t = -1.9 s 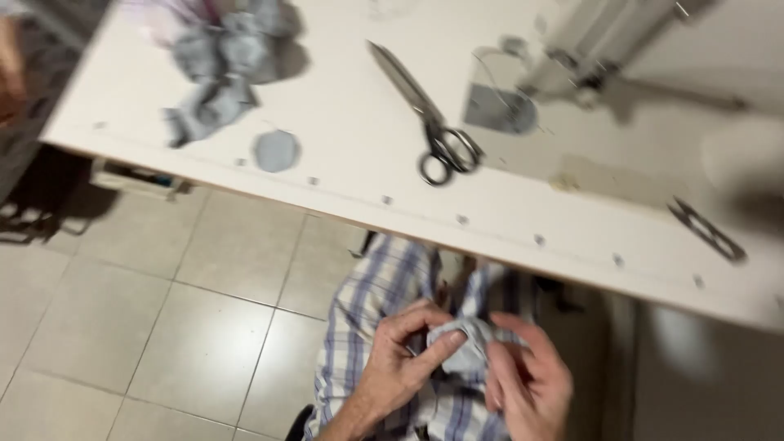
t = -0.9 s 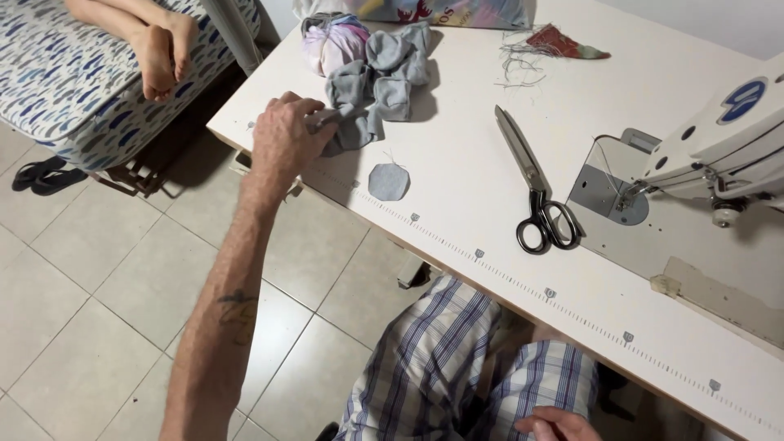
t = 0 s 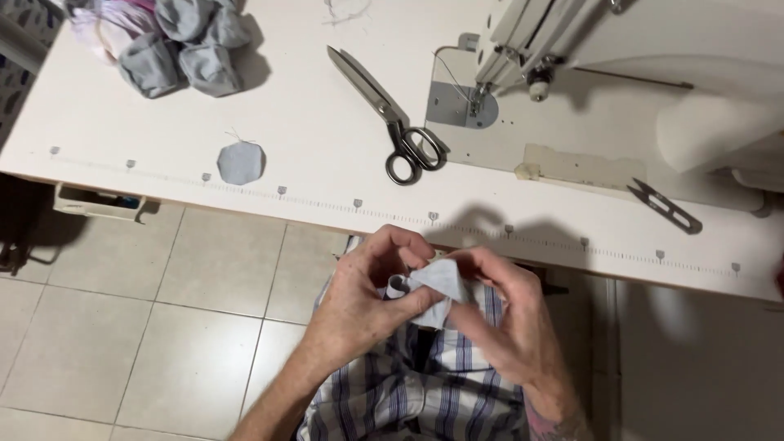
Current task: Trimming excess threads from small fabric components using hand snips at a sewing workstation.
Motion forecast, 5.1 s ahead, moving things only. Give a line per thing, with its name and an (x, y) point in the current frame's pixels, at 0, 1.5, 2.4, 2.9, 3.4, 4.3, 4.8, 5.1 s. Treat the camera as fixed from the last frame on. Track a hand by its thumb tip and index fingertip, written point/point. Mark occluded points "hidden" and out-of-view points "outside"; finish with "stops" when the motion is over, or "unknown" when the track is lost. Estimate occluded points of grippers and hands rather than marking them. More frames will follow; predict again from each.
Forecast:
gray sewn fabric piece: (431, 289) (476, 324) (473, 326) (456, 313) (439, 320) (445, 326) stops
small black thread snips: (666, 206) (666, 206) (678, 206) (593, 285) (513, 334) (513, 337) (518, 334) (512, 331)
left hand: (436, 292)/(429, 260) (463, 324)/(462, 320) (466, 328)/(470, 320) (466, 323)/(469, 312) (468, 332)/(467, 317) (472, 341)/(470, 324) (474, 344)/(474, 326) (475, 344)/(477, 323)
right hand: (461, 300)/(441, 272) (518, 280)/(505, 298) (659, 214)/(666, 198) (590, 295)/(575, 276) (503, 351)/(501, 326) (492, 359)/(499, 323) (485, 338)/(499, 300) (487, 347)/(494, 302)

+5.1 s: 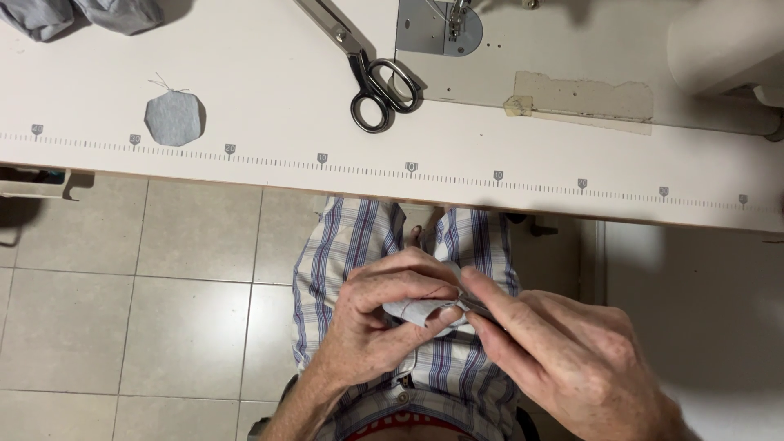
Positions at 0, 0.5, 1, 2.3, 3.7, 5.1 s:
gray sewn fabric piece: (423, 311) (423, 312) (426, 314) (433, 314) (447, 315) (453, 170)
small black thread snips: (492, 321) (498, 323) (511, 331) (509, 296) (558, 330) (520, 157)
left hand: (458, 318)/(459, 295) (459, 317)/(461, 297) (462, 320)/(464, 303) (461, 323)/(462, 311) (442, 341)/(432, 336) (397, 171)/(396, 169)
right hand: (473, 318)/(477, 270) (471, 322)/(471, 276) (471, 327)/(478, 271) (472, 316)/(461, 276) (484, 342)/(520, 341) (476, 172)/(488, 142)

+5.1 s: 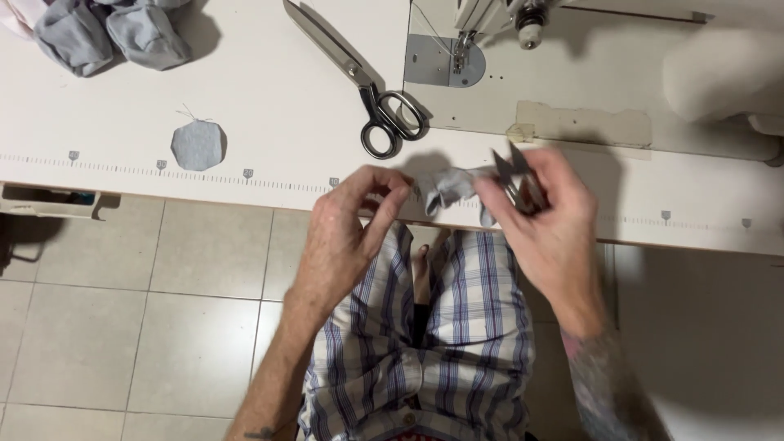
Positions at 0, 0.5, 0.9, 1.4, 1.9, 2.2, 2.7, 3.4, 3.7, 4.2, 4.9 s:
gray sewn fabric piece: (456, 190) (460, 187) (449, 185) (449, 185) (449, 185) (449, 185) (449, 185) (449, 185) (449, 185) (451, 190) (427, 253)
small black thread snips: (519, 179) (521, 198) (547, 143) (547, 143) (547, 143) (547, 143) (547, 143) (547, 143) (547, 143) (537, 140) (498, 322)
large black-handled scissors: (365, 88) (365, 88) (365, 88) (395, 94) (459, 316) (439, 248) (433, 232) (617, 256) (672, 161) (667, 140) (667, 140)
left hand: (401, 191)/(401, 189) (403, 187)/(411, 187) (383, 190)/(392, 191) (379, 202)/(383, 201) (385, 206)/(386, 202) (382, 207)/(382, 206) (374, 204)/(378, 206) outside (417, 177)/(396, 146) (431, 211)/(423, 193) (427, 295)/(416, 287)
right hand: (477, 193)/(489, 164) (518, 216)/(493, 192) (438, 126)/(443, 115) (424, 161)/(408, 153) (505, 359)/(463, 375) (483, 291)/(443, 313) (462, 265)/(433, 289) (615, 309)/(618, 278) (677, 202)/(694, 177) (557, 159)/(555, 121) (430, 313)/(454, 287)

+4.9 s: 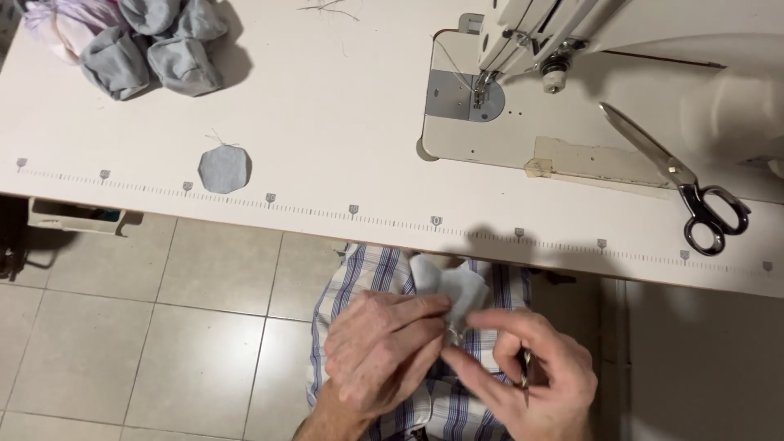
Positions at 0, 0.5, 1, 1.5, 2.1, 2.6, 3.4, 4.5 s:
gray sewn fabric piece: (451, 292) (462, 347) (450, 342) (456, 352) (464, 359) (431, 363) (423, 370) (434, 370)
small black thread snips: (524, 365) (530, 330) (538, 380) (532, 345) (531, 316) (526, 338) (516, 382) (518, 375)
left hand: (450, 332)/(439, 324) (451, 342)/(458, 318) (449, 359)/(460, 308) (458, 350)/(448, 332) (462, 380)/(463, 357) (454, 368)/(460, 357) (453, 366)/(454, 359) (459, 366)/(462, 359)
right hand: (450, 350)/(475, 325) (482, 317)/(474, 330) (475, 366)/(470, 337) (482, 337)/(486, 323) (487, 317)/(477, 307) (541, 355)/(515, 336) (491, 380)/(496, 357) (490, 375)/(496, 352)

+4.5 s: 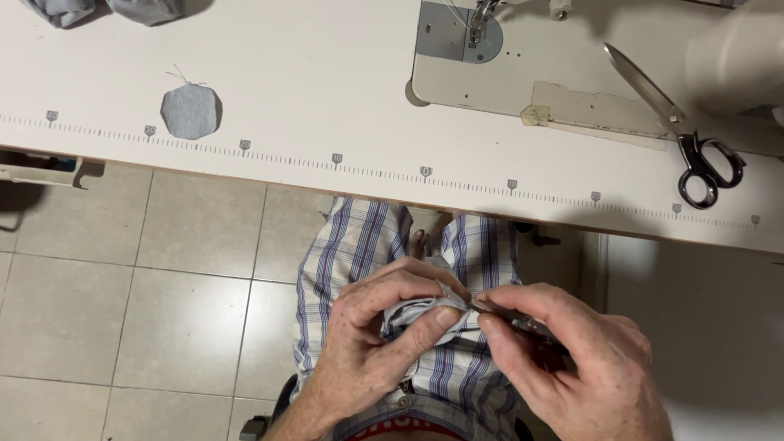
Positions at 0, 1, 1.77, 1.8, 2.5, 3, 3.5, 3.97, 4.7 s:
small black thread snips: (517, 322) (509, 324) (511, 331) (511, 332) (511, 327) (517, 331) (501, 326) stops
left hand: (454, 315)/(457, 308) (456, 312)/(462, 303) (457, 316)/(465, 304) (457, 316)/(466, 304) (459, 314)/(464, 302) (460, 316)/(466, 301) (467, 317)/(469, 307) (470, 317)/(473, 301) (467, 322)/(470, 309)
right hand: (484, 325)/(492, 302) (485, 329)/(483, 298) (484, 335)/(478, 301) (484, 334)/(478, 300) (483, 330)/(479, 296) (477, 328)/(480, 297) (479, 315)/(484, 282) (486, 313)/(469, 283) (486, 317)/(485, 277)

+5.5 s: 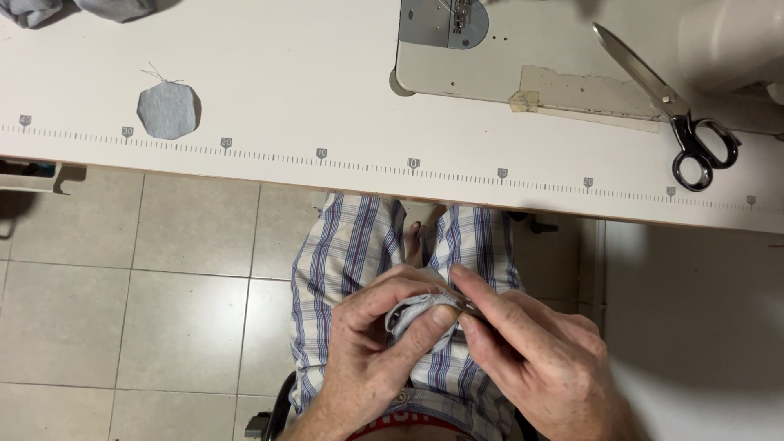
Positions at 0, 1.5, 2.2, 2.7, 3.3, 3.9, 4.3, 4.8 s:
gray sewn fabric piece: (423, 315) (432, 319) (434, 311) (435, 305) (436, 299) (430, 315) (419, 311) (416, 318)
small black thread snips: (483, 318) (544, 330) (511, 283) (514, 278) (523, 285) (528, 302) (535, 334) (498, 329)
left hand: (452, 312)/(459, 303) (455, 325)/(464, 308) (455, 318)/(454, 305) (448, 310)/(454, 299) (451, 308)/(452, 303) (451, 320)/(450, 321) (447, 320)/(450, 310) (445, 318)/(449, 310)
right hand: (463, 319)/(460, 274) (485, 321)/(490, 285) (462, 302)/(451, 284) (473, 283)/(473, 282) (477, 282)/(481, 269) (467, 304)/(491, 281) (499, 328)/(496, 312) (472, 329)/(475, 291)

